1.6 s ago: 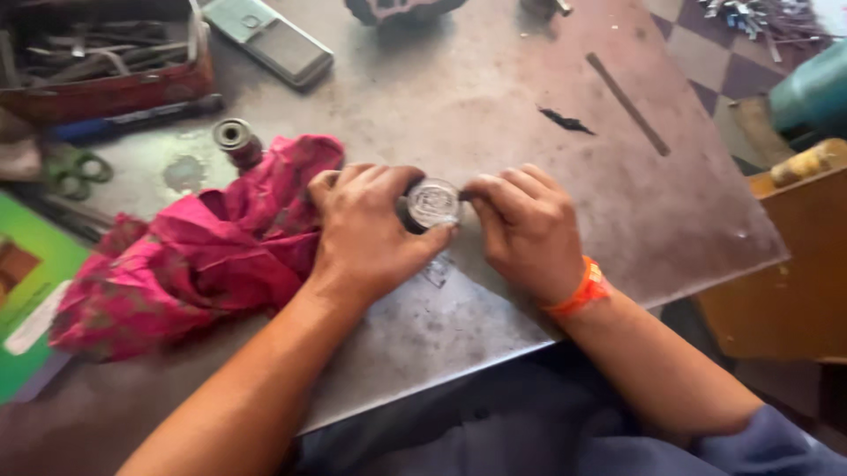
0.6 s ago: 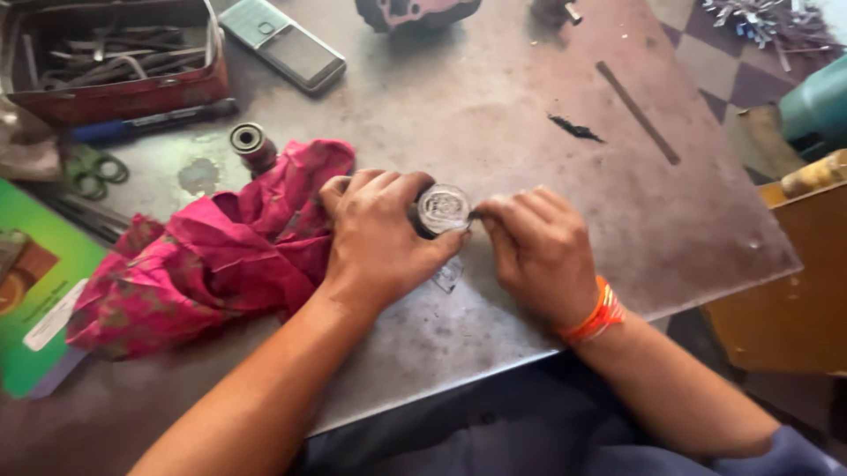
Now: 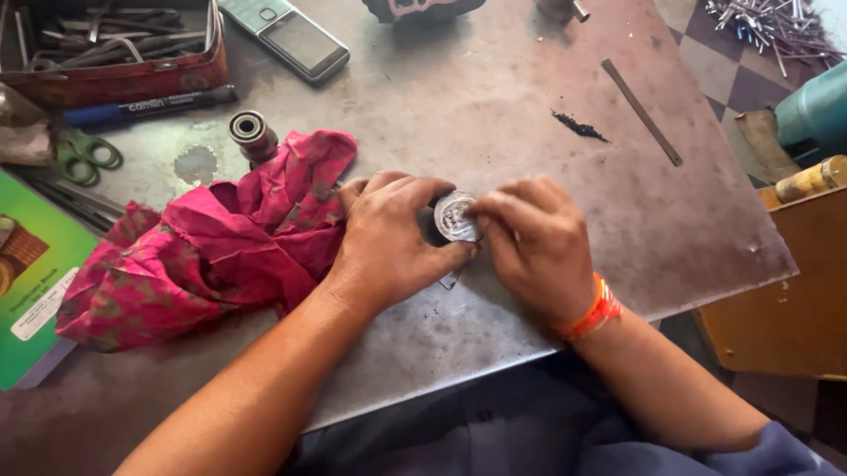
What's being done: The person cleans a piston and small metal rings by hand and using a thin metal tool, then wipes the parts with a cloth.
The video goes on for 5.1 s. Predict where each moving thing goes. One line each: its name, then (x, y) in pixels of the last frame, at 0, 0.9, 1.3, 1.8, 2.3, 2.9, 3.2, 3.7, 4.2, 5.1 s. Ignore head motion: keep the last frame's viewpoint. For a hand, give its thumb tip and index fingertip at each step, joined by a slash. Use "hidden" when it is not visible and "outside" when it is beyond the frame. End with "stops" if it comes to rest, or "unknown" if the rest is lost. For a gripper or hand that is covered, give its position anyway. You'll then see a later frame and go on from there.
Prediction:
silver grooved piston: (455, 217) (447, 219) (449, 225) (453, 224) (456, 216) (460, 208) (468, 192) (466, 196) (462, 200) (403, 120)
short dark blade piece: (471, 212) hidden hidden hidden (501, 164) (528, 170) (529, 169) (492, 205) (497, 184) hidden
flat metal tool with flared end: (449, 280) (449, 280) (449, 280) (449, 280) (449, 280) (449, 280) (449, 280) (449, 280) (449, 280) (369, 252)
left hand: (468, 250)/(450, 195) (461, 245)/(458, 201) (475, 259)/(461, 219) (478, 260)/(458, 220) (469, 251)/(447, 191) (470, 241)/(467, 181) (479, 228)/(454, 161) (465, 234)/(450, 177) (467, 232)/(449, 179) (409, 154)/(384, 103)
right hand: (481, 216)/(473, 204) (475, 224)/(455, 215) (480, 227)/(454, 222) (490, 228)/(459, 223) (506, 174)/(500, 167) (536, 173)/(529, 167) (535, 180)/(530, 167) (499, 211)/(493, 186) (508, 191)/(503, 175) (384, 298)/(376, 271)

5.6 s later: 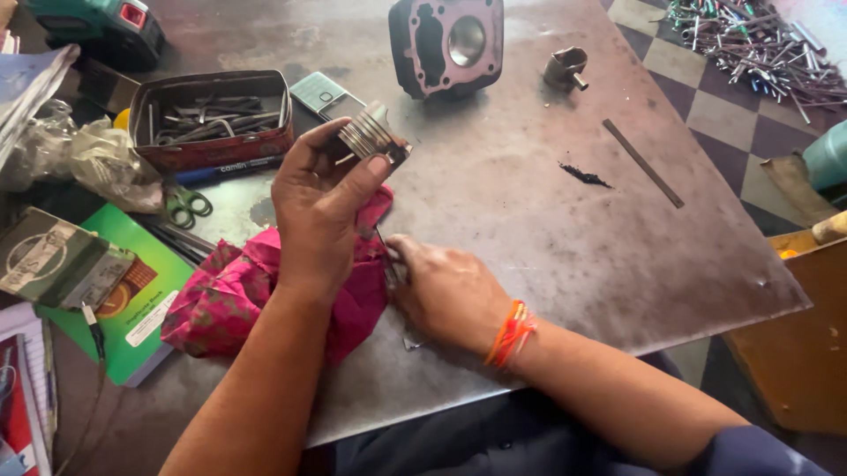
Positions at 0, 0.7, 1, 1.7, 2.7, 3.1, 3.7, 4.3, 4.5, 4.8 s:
silver grooved piston: (375, 138) (426, 168) (416, 163) (411, 163) (339, 124) (287, 102) (277, 93) (305, 110) (315, 115) (324, 128)
pink patterned cloth: (245, 297) (245, 297) (245, 297) (245, 297) (245, 296) (371, 301) (440, 153) (465, 316) (458, 229) (479, 93)
silver mobile phone: (326, 98) (326, 98) (311, 88) (288, 63) stops
flat metal tool with flared end: (389, 258) (386, 124) stops
left hand: (377, 164)/(352, 122) (428, 199)/(407, 150) (420, 196)/(402, 143) (410, 190)/(395, 145) (346, 158)/(312, 108) (254, 121)/(258, 92) (243, 116)/(246, 85) (270, 126)/(275, 98) (287, 139)/(293, 108) (296, 144)/(300, 113)
right hand: (401, 279)/(393, 240) (384, 149)/(403, 134) (336, 136)/(349, 121) (449, 132)/(440, 111) (346, 324)/(329, 254) (399, 381)/(384, 342) (492, 132)/(479, 139) (471, 416)/(428, 379) (430, 286)/(410, 261) (492, 84)/(479, 58)

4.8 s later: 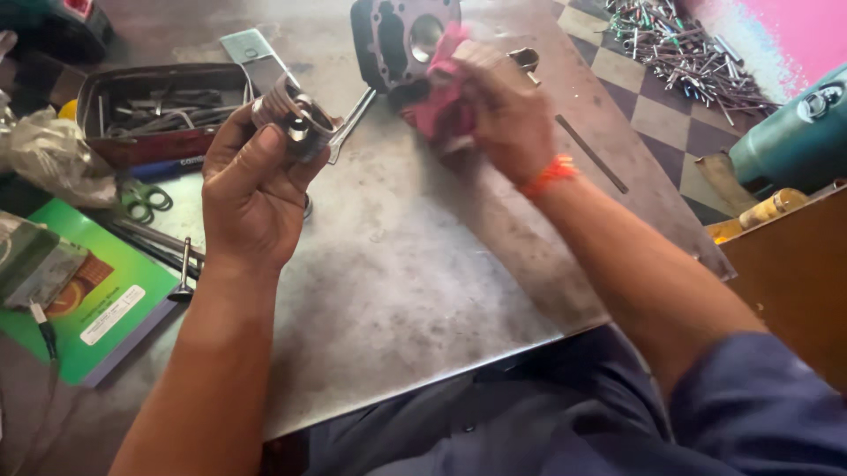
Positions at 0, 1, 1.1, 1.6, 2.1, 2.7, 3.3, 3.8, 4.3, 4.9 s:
silver grooved piston: (295, 116) (332, 129) (337, 133) (348, 144) (355, 158) (357, 159) (417, 191) (437, 217) stops
pink patterned cloth: (447, 93) (557, 252) (548, 250) (608, 256) (616, 166) (618, 212) (452, 266) stops
long dark hacksaw blade: (592, 152) (592, 152) (592, 152) (592, 152) (592, 152) (592, 152) (565, 105) (564, 117) (589, 127) (530, 178)
left hand: (267, 131)/(271, 101) (304, 146)/(310, 122) (311, 149)/(319, 121) (323, 160)/(331, 122) (331, 171)/(341, 133) (335, 174)/(345, 135) (399, 202)/(404, 177) (432, 229)/(434, 206) (431, 231)/(433, 207) (428, 235)/(431, 210)
right hand: (459, 83)/(447, 58) (566, 303)/(546, 274) (538, 311)/(529, 283) (601, 288)/(608, 265) (635, 158)/(618, 149) (653, 235)/(661, 215) (588, 114)/(583, 105) (597, 128)/(592, 125) (608, 147)/(605, 137) (574, 189)/(552, 180)

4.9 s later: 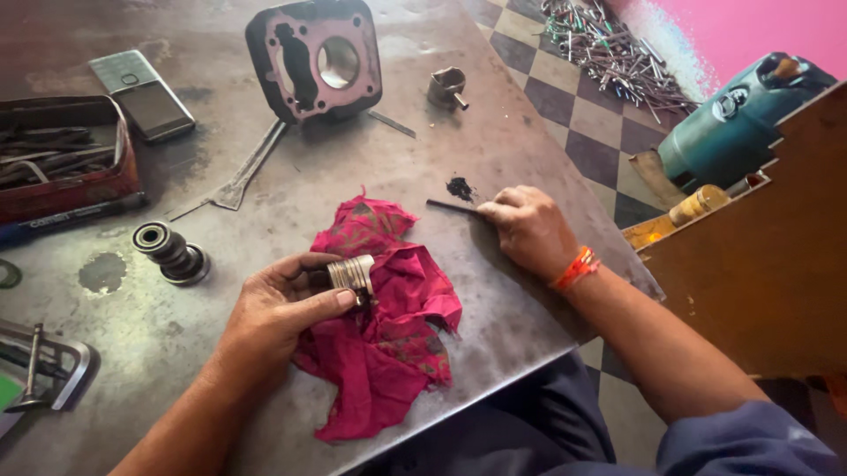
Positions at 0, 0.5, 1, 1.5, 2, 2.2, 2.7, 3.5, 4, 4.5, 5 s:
silver grooved piston: (352, 278) (353, 279) (355, 279) (353, 277) (348, 284) (348, 286) (353, 285) (350, 278) (346, 272) (358, 272) (248, 227)
long dark hacksaw blade: (458, 208) (464, 153) (475, 127) (435, 138) (436, 94) (436, 76) (428, 92) (466, 223) (534, 164) (525, 131) (273, 137)
dark piston with protruding pin: (447, 89) (447, 89) (447, 89) (447, 89) (428, 71) (429, 53) (425, 39) stops
left hand: (345, 297)/(349, 263) (343, 300)/(349, 265) (344, 300)/(351, 268) (345, 296)/(349, 265) (341, 302)/(344, 268) (337, 307)/(342, 272) (342, 307)/(346, 271) (345, 302)/(347, 265) (337, 294)/(342, 260) (352, 290)/(355, 259) (230, 247)/(227, 201)
right hand: (501, 220)/(479, 213) (500, 165)/(483, 157) (510, 138)/(490, 130) (471, 145)/(456, 139) (471, 100)/(459, 97) (469, 82)/(456, 79) (462, 113)/(448, 103) (519, 240)/(498, 232) (571, 188)/(557, 178) (556, 142)/(542, 135) (329, 160)/(311, 142)

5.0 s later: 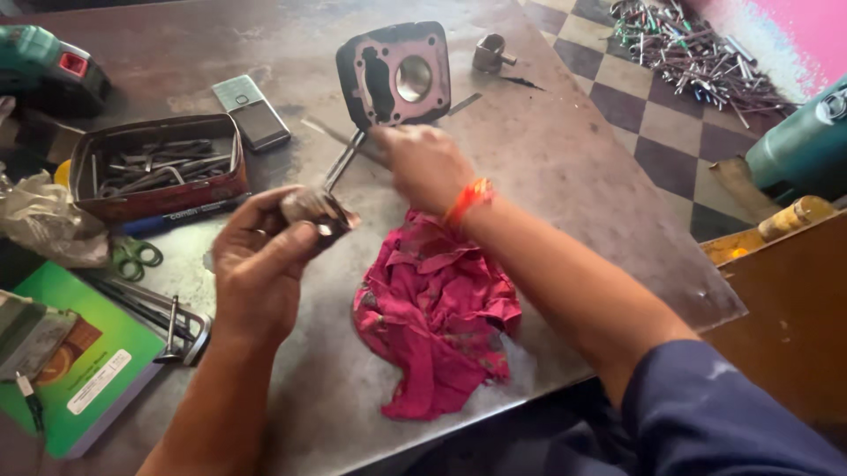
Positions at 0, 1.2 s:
pink patterned cloth: (434, 315) (361, 341)
right hand: (392, 160)/(377, 143) (399, 437)/(366, 390)

